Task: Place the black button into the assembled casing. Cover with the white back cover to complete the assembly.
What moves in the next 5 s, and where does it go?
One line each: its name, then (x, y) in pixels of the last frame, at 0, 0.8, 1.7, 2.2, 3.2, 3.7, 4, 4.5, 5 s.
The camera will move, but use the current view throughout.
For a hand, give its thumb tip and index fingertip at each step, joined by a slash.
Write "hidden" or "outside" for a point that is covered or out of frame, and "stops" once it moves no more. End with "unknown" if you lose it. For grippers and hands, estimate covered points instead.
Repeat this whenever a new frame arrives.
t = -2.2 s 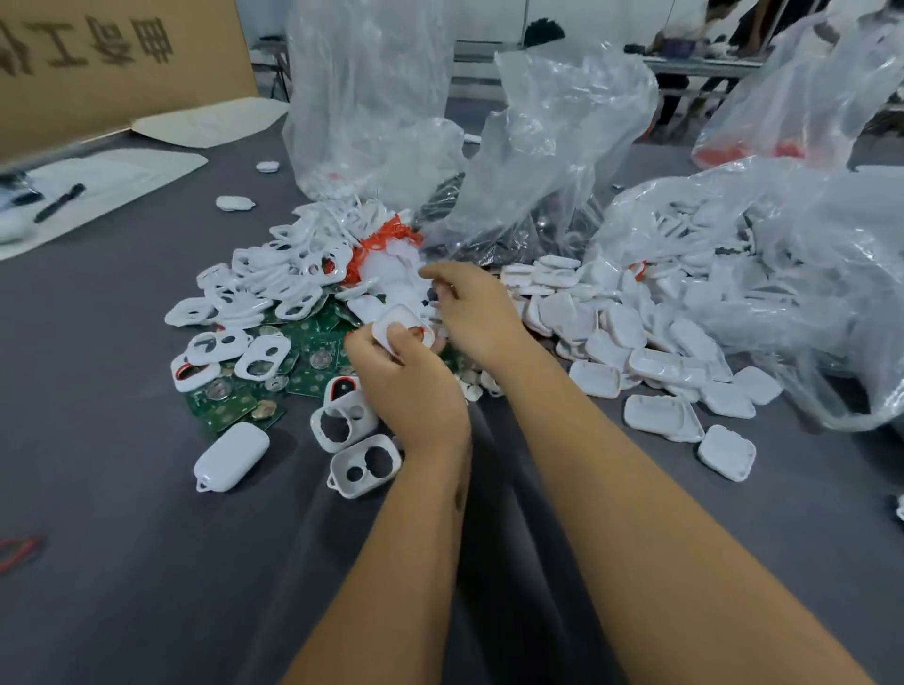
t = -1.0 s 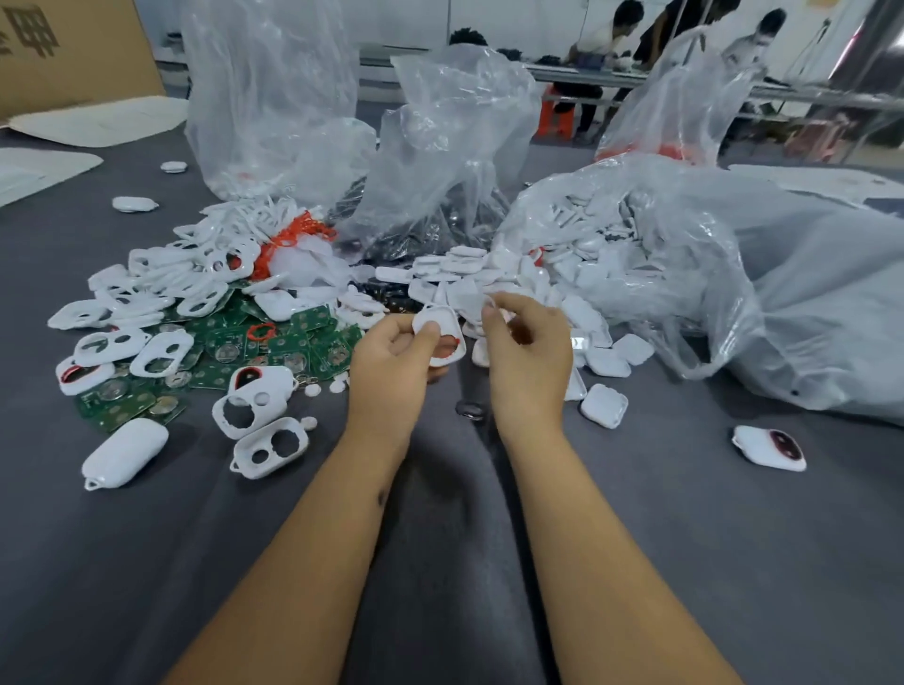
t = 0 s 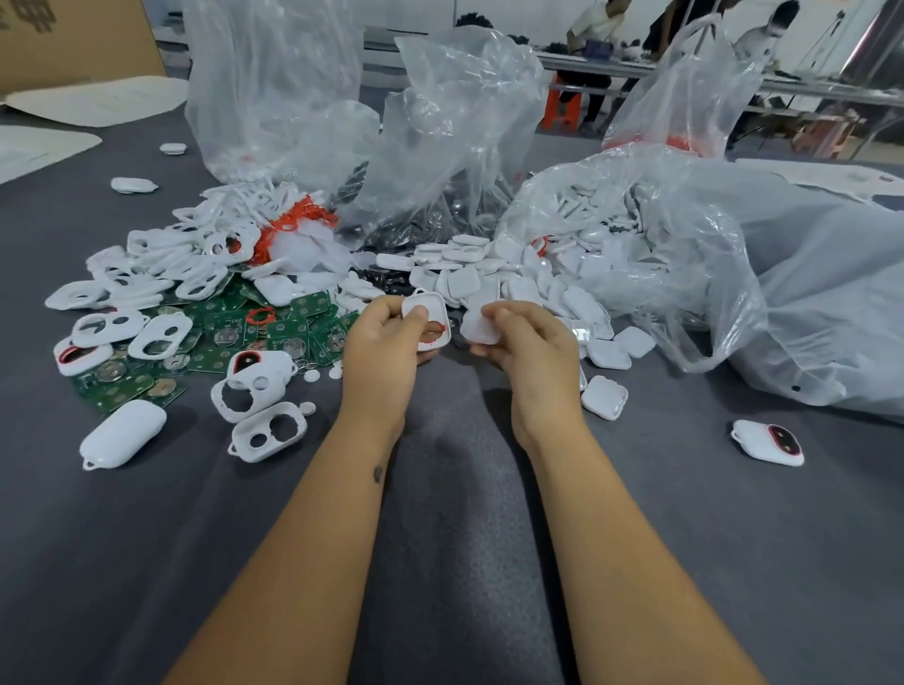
translucent silicone pad: (480, 325) (490, 300) (445, 327) (445, 322) (488, 316) (492, 302) (461, 322) (466, 329) (474, 321)
left hand: (417, 309)/(427, 311) (422, 305)/(428, 305) (427, 314)/(426, 308) (442, 321)/(443, 312) (421, 327)/(439, 303) (428, 334)/(448, 310) (424, 335)/(442, 310) (417, 316)/(422, 294) (429, 328)/(445, 305)
right hand: (492, 321)/(481, 308) (504, 304)/(496, 294) (459, 322)/(452, 307) (469, 322)/(465, 311) (490, 340)/(484, 288) (477, 319)/(484, 317) (460, 336)/(462, 338) (472, 334)/(474, 331) (482, 317)/(490, 307)

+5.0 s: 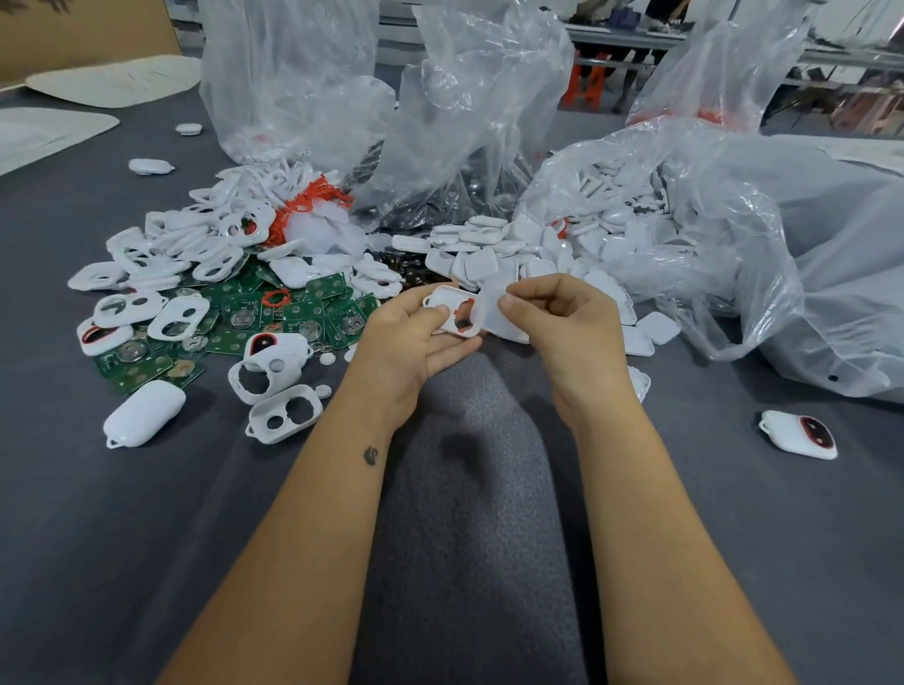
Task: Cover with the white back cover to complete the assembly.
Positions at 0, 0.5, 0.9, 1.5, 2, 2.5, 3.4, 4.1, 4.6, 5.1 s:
white casing with red ring: (455, 311) (427, 290) (407, 281) (440, 297) (446, 303) (459, 307) (455, 311) (440, 303) (472, 318) (474, 324)
translucent silicone pad: (493, 304) (488, 379) (482, 413) (482, 413) (482, 413) (482, 413) (482, 413) (476, 377) (478, 313) (476, 324)
black oval button: hidden hidden (473, 315) (495, 284) (475, 306) (470, 314) (464, 315) (450, 306) (483, 323) (487, 329)
left hand: (445, 311)/(463, 288) (416, 294)/(422, 276) (393, 284)/(401, 265) (429, 292)/(446, 279) (439, 299)/(455, 294) (452, 303)/(465, 295) (446, 314)/(460, 308) (430, 306)/(444, 289) (437, 294)/(474, 303) (448, 298)/(481, 308)
right hand: (501, 300)/(510, 290) (489, 352)/(485, 365) (472, 321)/(483, 320) (505, 288)/(497, 293) (484, 312)/(487, 291) (480, 306)/(476, 298) (498, 295)/(483, 311) (499, 372)/(491, 372) (507, 312)/(500, 308) (504, 322)/(492, 312)

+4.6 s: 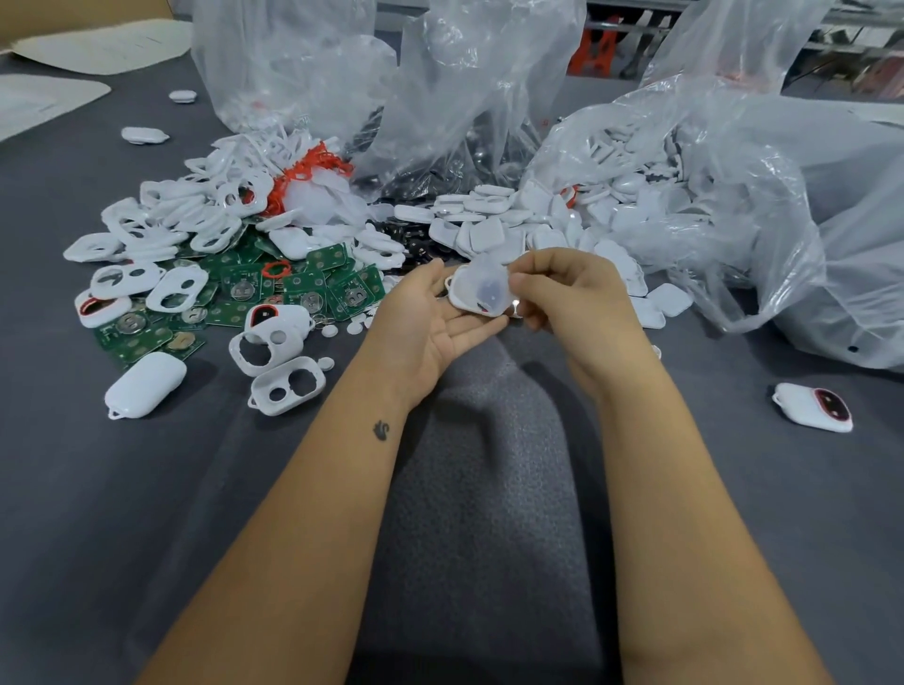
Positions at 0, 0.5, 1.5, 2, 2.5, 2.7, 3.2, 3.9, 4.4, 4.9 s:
white casing with red ring: (477, 290) (480, 295) (477, 289) (465, 286) (402, 254) (325, 251) (320, 255) (444, 280) (453, 283) (456, 284)
translucent silicone pad: (484, 282) (482, 294) (479, 289) (466, 286) (403, 254) (326, 250) (321, 254) (446, 280) (454, 283) (438, 285)
black oval button: (489, 294) (494, 301) (486, 292) (476, 289) (412, 252) (335, 246) (330, 250) (457, 279) (465, 282) hidden
green circuit board: hidden hidden hidden hidden hidden hidden (384, 279) (505, 265) (502, 269) (466, 284)
left hand: (442, 263)/(480, 273) (453, 268)/(487, 279) (473, 294)/(487, 273) (471, 292)/(485, 273) (404, 261)/(404, 243) (332, 258)/(327, 235) (327, 263)/(324, 240) (446, 283)/(457, 267) (433, 280)/(468, 269) (428, 269)/(469, 270)
right hand: (515, 282)/(508, 277) (511, 293)/(499, 281) (519, 266)/(504, 272) (489, 272)/(480, 281) (495, 286)/(480, 270) (415, 285)/(400, 264) (380, 291)/(390, 266) (504, 280)/(517, 268) (508, 268)/(510, 255) (485, 276)/(488, 267)

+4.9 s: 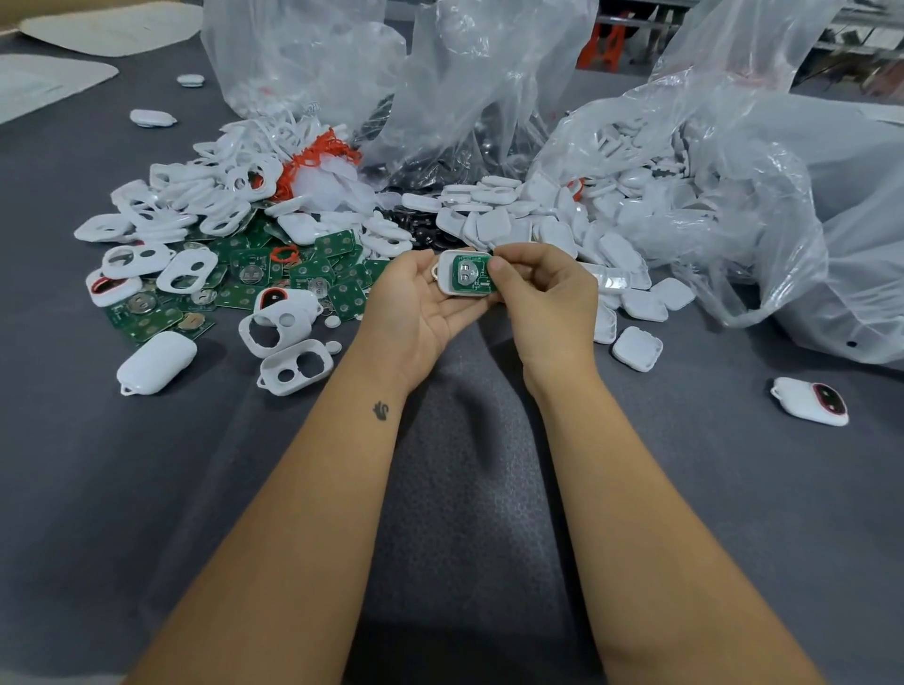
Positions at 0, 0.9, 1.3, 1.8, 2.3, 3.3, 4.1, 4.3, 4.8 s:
white casing with red ring: (463, 273) (463, 275) (471, 277) (465, 273) (465, 276) (460, 277) (303, 242) (312, 240) (427, 251)
translucent silicone pad: (445, 273) hidden hidden hidden hidden (450, 281) (305, 241) (313, 239) (429, 250)
black oval button: hidden hidden hidden hidden hidden hidden (311, 238) (319, 237) (438, 248)
green circuit board: (473, 273) (469, 273) (471, 279) (464, 274) (462, 277) (472, 268) (359, 211) hidden hidden
green circuit board: hidden hidden hidden hidden hidden (376, 274) (376, 274) (378, 272) (456, 236)
left hand: (435, 257)/(477, 259) (445, 259)/(486, 262) (474, 272)/(494, 264) (455, 263)/(473, 260) (451, 269)/(475, 266) (449, 262)/(482, 260) (303, 260)/(307, 231) (310, 261)/(313, 229) (421, 255)/(429, 243)
right hand: (492, 265)/(496, 256) (485, 264)/(486, 253) (484, 266)/(494, 247) (481, 281)/(469, 238) (473, 286)/(459, 255) (480, 279)/(475, 248) (418, 256)/(399, 218) (387, 286)/(388, 253) (470, 250)/(471, 233)

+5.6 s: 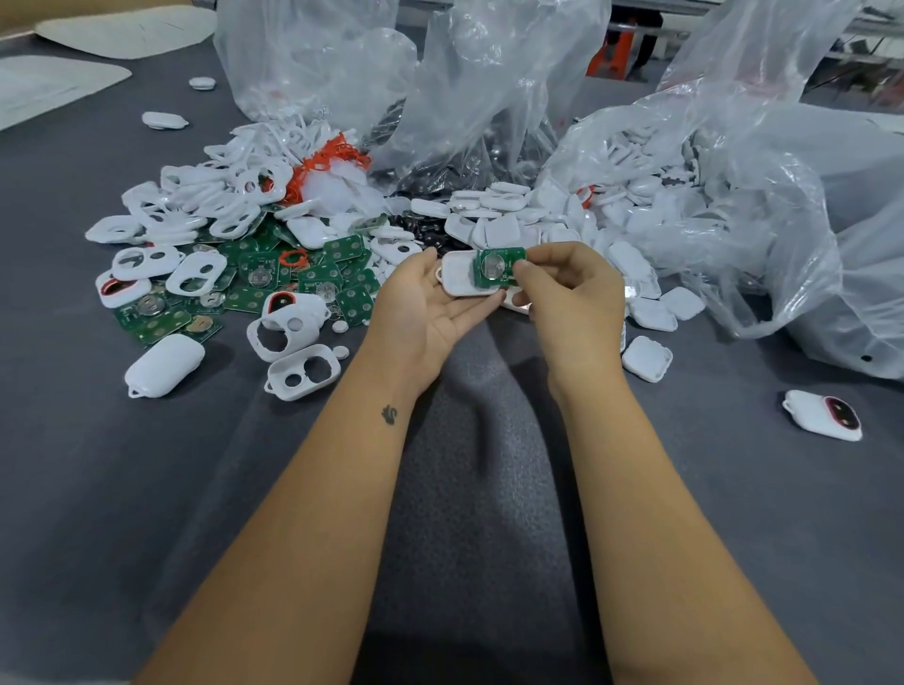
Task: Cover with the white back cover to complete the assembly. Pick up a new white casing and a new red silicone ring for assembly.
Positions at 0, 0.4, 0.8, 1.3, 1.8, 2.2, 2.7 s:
white casing with red ring: (469, 273) (479, 275) (480, 276) (453, 264) (452, 266) stops
green circuit board: (499, 267) (491, 274) (489, 276) (519, 313) (502, 318) (497, 313) (497, 310)
left hand: (439, 253)/(476, 258) (444, 253)/(491, 264) (447, 254)/(491, 267) (453, 262)/(456, 261) (449, 267)/(455, 263) (448, 269)/(463, 264) (443, 269)/(454, 263)
right hand: (520, 268)/(524, 257) (510, 277)/(511, 267) (507, 276)/(509, 268) (536, 303)/(541, 304) (491, 320)/(492, 325) (497, 311)/(499, 310) (506, 317)/(497, 316)

